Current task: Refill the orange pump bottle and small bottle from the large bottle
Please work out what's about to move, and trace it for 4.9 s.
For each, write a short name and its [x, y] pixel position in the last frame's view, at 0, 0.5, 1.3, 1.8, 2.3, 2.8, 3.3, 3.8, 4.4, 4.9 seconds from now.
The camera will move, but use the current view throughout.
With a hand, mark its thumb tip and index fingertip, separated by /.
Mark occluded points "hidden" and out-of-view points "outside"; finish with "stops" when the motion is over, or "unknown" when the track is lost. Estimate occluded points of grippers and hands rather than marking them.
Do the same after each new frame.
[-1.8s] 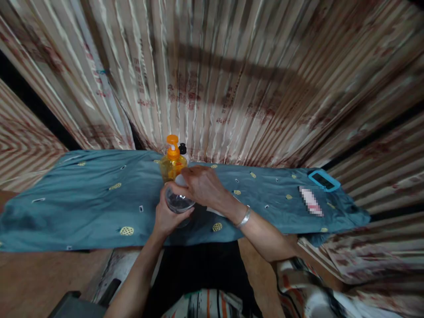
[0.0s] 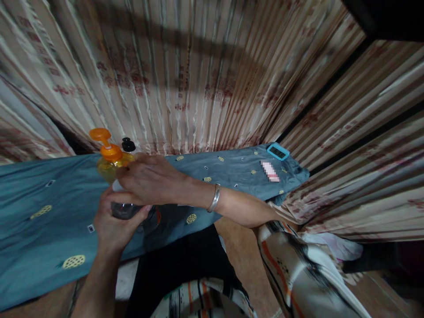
white screw cap: [119, 185] [115, 190] [116, 191] [118, 192] [118, 192] [118, 192] [117, 190] [110, 194] [110, 195] [182, 193]
left hand: [146, 202]/[127, 200] [146, 203]/[126, 200] [147, 201]/[120, 186] [147, 201]/[120, 186] [148, 201]/[122, 184] [149, 201]/[122, 184] [150, 201]/[120, 185] [153, 203]/[127, 186] [153, 203]/[126, 186] [151, 203]/[123, 187]
right hand: [99, 192]/[126, 182] [105, 193]/[112, 180] [120, 188]/[114, 190] [119, 192]/[109, 188] unknown

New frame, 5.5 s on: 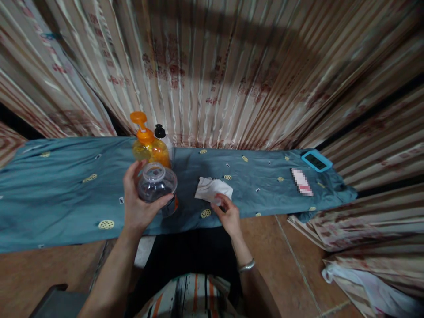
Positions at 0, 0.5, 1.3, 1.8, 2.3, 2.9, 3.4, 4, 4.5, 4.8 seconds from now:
white screw cap: [217, 201] [245, 193] [245, 196] [245, 196] [245, 196] [245, 196] hidden hidden hidden hidden
translucent orange bottle: [152, 153] [152, 153] [152, 153] [148, 156] [187, 164] [211, 181] [212, 185] stops
orange pump head with dip tube: [142, 127] [142, 127] [142, 127] [149, 131] [203, 128] [223, 152] [225, 162] stops
left hand: [175, 193]/[141, 161] [176, 202]/[140, 175] [175, 211]/[143, 184] [173, 214]/[140, 187] [161, 235]/[145, 219] [221, 198]/[194, 164] [222, 194]/[207, 173] stops
right hand: [212, 203]/[215, 196] [241, 193]/[246, 188] [161, 149]/[165, 128] [147, 145]/[149, 135] [193, 143]/[197, 135] [215, 163]/[216, 162] [210, 175]/[217, 164] [209, 178]/[221, 164] [210, 176]/[222, 161] [210, 178]/[218, 160]

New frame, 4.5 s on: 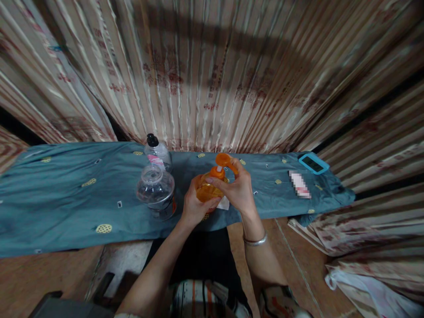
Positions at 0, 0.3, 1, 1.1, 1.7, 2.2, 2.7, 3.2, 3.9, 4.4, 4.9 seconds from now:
orange pump head with dip tube: [221, 166] [220, 167] [220, 169] [220, 168] [219, 166] [219, 167] [219, 167] [220, 167] [227, 158] [287, 105] outside
right hand: [206, 178]/[218, 164] [207, 181]/[214, 163] [209, 180]/[216, 167] [212, 181]/[211, 170] [210, 179]/[211, 164] [211, 179]/[211, 164] [210, 181]/[210, 167] [209, 181]/[210, 165] [212, 169]/[212, 161] [246, 128]/[249, 130] outside

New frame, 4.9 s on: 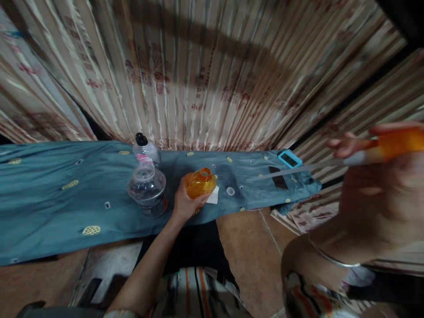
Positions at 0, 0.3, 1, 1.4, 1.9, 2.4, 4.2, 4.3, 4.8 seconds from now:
large clear bottle with orange and silver label: [148, 189] [148, 189] [148, 189] [148, 189] [148, 189] [148, 189] [225, 213] [229, 211] [236, 200]
translucent orange bottle: [201, 185] [202, 184] [213, 172] [212, 173] stops
orange pump head with dip tube: [378, 153] [256, 180] [237, 182] [237, 181] [241, 185] stops
left hand: [208, 193]/[192, 176] [207, 193]/[193, 176] [219, 181]/[205, 163] [217, 179]/[203, 163] [217, 184]/[196, 158] [217, 188]/[194, 160] [233, 244]/[220, 202] [225, 238]/[216, 194] [216, 186]/[200, 158]
right hand: [381, 162]/[380, 146] [249, 184]/[253, 185] [236, 186]/[241, 185] [237, 184]/[243, 178] [227, 191]/[232, 181] [224, 203]/[228, 194] unknown

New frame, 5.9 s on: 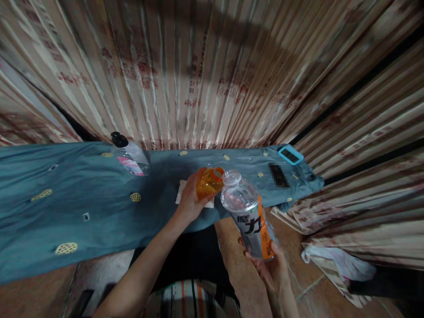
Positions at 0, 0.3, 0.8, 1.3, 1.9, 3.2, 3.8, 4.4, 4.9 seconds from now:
large clear bottle with orange and silver label: [247, 216] [249, 220] [253, 221] [257, 222] [256, 224] hidden [254, 227] stops
right hand: [269, 239]/[257, 229] [274, 246]/[264, 233] [282, 257]/[278, 240] [284, 266]/[280, 242] [284, 271]/[283, 244] unknown

